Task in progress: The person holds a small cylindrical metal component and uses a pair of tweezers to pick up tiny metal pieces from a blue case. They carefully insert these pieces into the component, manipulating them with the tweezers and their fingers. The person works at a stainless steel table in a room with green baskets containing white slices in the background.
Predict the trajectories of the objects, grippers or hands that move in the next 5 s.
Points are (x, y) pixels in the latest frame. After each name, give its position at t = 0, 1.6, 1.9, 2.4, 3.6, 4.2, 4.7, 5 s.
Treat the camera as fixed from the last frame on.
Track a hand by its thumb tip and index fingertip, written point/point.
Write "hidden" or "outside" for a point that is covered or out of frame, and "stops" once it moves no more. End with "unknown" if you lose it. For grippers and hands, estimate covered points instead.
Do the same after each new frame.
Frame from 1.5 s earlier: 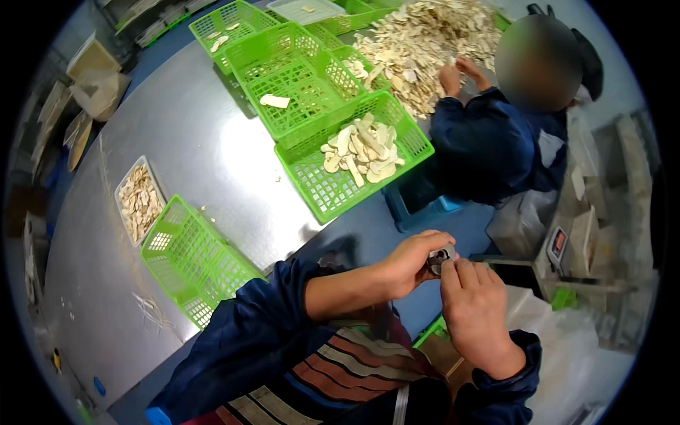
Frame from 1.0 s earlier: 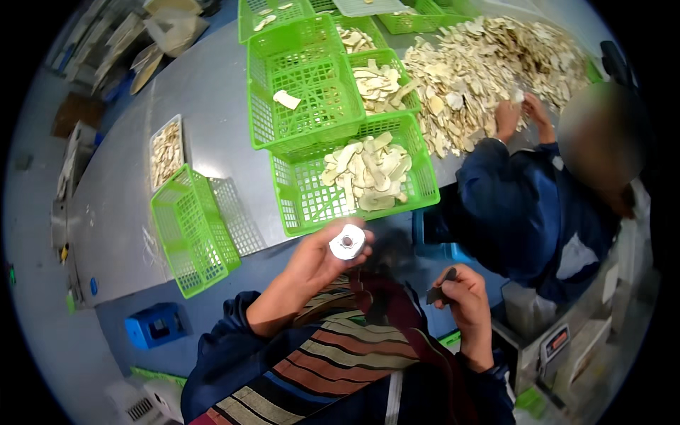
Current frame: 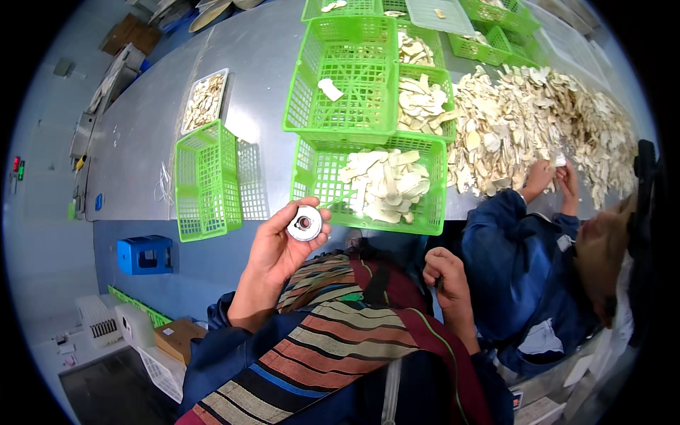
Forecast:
round silver metal component: (305, 223) (293, 221) (297, 219) (323, 204) (306, 201) (303, 205) (280, 208) (269, 205)
large green basket with a single white slice: (345, 81) (345, 81) (345, 81) (345, 81) (345, 81) (345, 81) (330, 77) (322, 82)
left hand: (289, 202)/(316, 201) (281, 198)/(303, 199) (284, 196)/(308, 198) (309, 182)/(334, 184) (292, 181)/(315, 182) (290, 184)/(313, 186) (267, 189)/(288, 188) (255, 185)/(276, 185)
right hand: (431, 257)/(429, 260) (419, 241)/(415, 245) (397, 254)/(394, 254) (406, 260)/(404, 262) (387, 255)/(387, 256) (394, 221)/(394, 225) (382, 122)/(392, 137) (365, 131)/(374, 142)

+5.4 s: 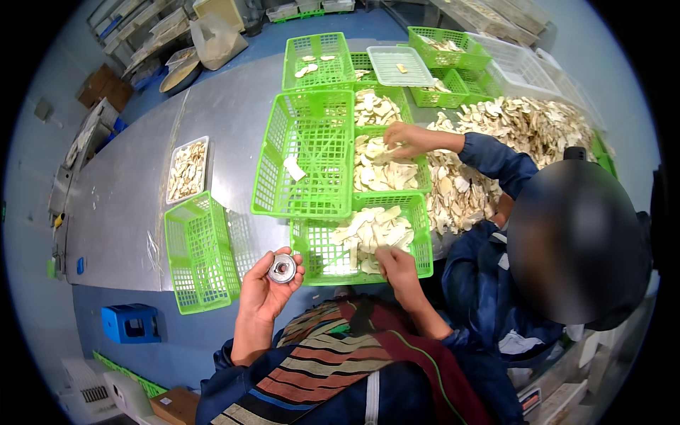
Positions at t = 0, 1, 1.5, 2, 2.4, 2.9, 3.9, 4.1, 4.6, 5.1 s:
round silver metal component: (282, 269) (304, 276) (291, 271) (281, 268) (286, 264) (276, 262) (272, 259) stops
flat dark metal key tool: hidden (397, 291) (396, 234) (369, 237) hidden hidden hidden hidden hidden hidden
left hand: (268, 252)/(288, 250) (290, 259)/(310, 258) (277, 254)/(296, 253) (268, 251)/(287, 249) (271, 248)/(291, 246) (262, 247)/(279, 244) (259, 244)/(276, 242) stops
right hand: (378, 250)/(380, 263) (395, 269)/(385, 269) (390, 210)/(382, 209) (362, 211)/(351, 210) (403, 201)/(401, 204) (405, 201)/(405, 201) (424, 157)/(437, 145) (422, 142)/(437, 127) (403, 155)/(406, 150) (394, 164)/(404, 153)

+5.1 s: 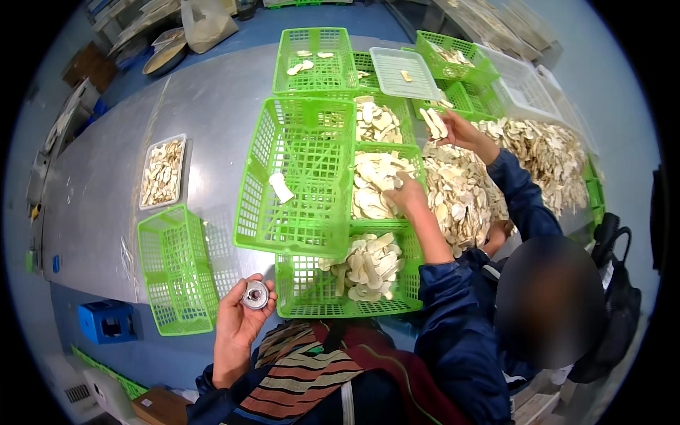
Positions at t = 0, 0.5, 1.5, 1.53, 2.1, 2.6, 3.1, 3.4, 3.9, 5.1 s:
curved white slice: hidden hidden (406, 197) (405, 198) (408, 186) (407, 177) (396, 177) hidden hidden hidden
right hand: (390, 185)/(401, 173) (409, 188)/(412, 189) (405, 201)/(408, 204) (405, 200)/(407, 204) (410, 191)/(406, 194) (406, 184)/(407, 186) (392, 185)/(398, 183) (390, 181)/(394, 180) (416, 192)/(416, 196) (385, 200)/(388, 200)

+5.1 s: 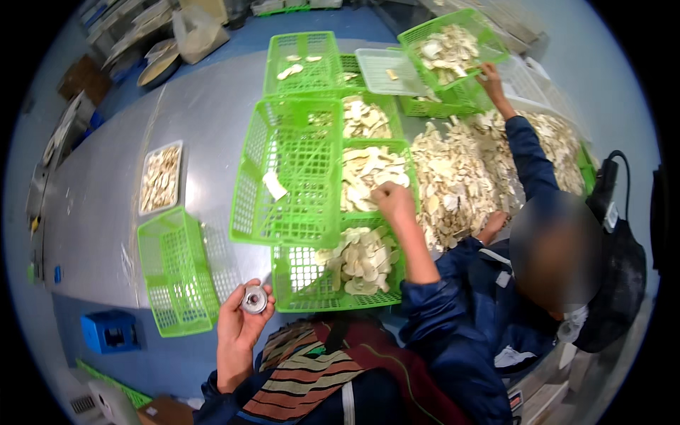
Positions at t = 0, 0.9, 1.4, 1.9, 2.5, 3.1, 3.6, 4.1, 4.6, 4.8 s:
long white slice: hidden hidden hidden hidden hidden hidden (417, 119) (383, 181) (389, 188) (395, 188)
right hand: (375, 193)/(378, 194) (392, 229)/(390, 230) (393, 222)/(395, 215) (378, 189)/(382, 187) (385, 206)/(391, 208) (428, 134)/(430, 139) (424, 132)/(426, 135) (383, 194)/(393, 192) (397, 181)/(399, 183) (405, 176)/(406, 177)

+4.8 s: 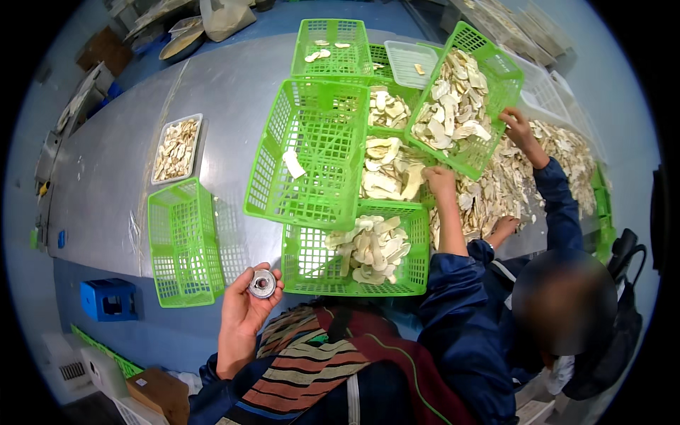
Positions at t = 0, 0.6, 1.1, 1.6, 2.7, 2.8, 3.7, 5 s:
round silver metal component: (262, 284) (268, 285) (267, 280) (285, 281) (206, 404) (200, 404) (96, 352) (47, 248)
flat dark metal key tool: hidden hidden hidden hidden (288, 366) (281, 367) (122, 320) (66, 233)
left hand: (247, 268)/(265, 266) (254, 269)/(271, 267) (252, 263)/(271, 262) (273, 262)/(292, 263) (189, 399)/(198, 392) (184, 398)/(192, 391) (91, 352)/(92, 346) (44, 245)/(47, 242)
right hand: (423, 170)/(424, 171) (417, 169)/(418, 172) (392, 211)/(389, 217) (357, 330)/(348, 318) (276, 351)/(277, 357) (268, 351)/(270, 357) (117, 315)/(120, 317) (65, 235)/(66, 233)

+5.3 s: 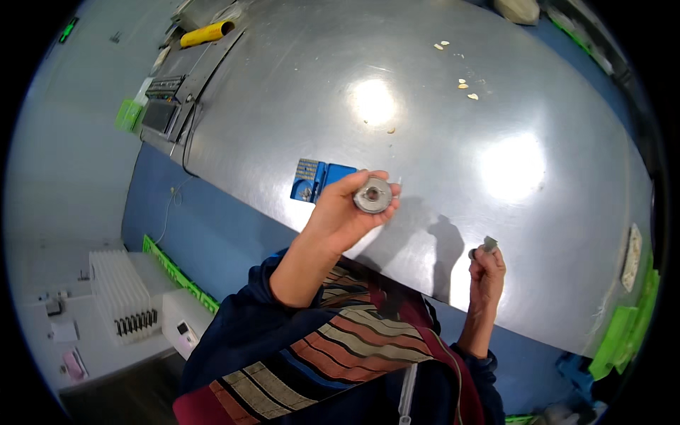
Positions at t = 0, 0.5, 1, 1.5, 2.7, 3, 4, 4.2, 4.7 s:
round silver metal component: (373, 195) (345, 221) (317, 262) (316, 250) (321, 248) stops
flat dark metal key tool: (484, 249) (414, 263) (303, 276) (302, 250) (311, 245) (303, 251) (310, 249) (306, 250) (301, 255)
left hand: (365, 175)/(384, 180) (341, 197)/(360, 211) (313, 241)/(329, 256) (314, 231)/(324, 244) (321, 233)/(329, 240) (323, 234)/(329, 243) (324, 232)/(337, 242) stops
right hand: (478, 253)/(480, 247) (408, 263)/(412, 264) (301, 277)/(310, 277) (307, 254)/(312, 252) (313, 253)/(319, 247) (311, 262)/(304, 254) (303, 257)/(318, 243) (300, 260)/(312, 248) (302, 266)/(297, 252)

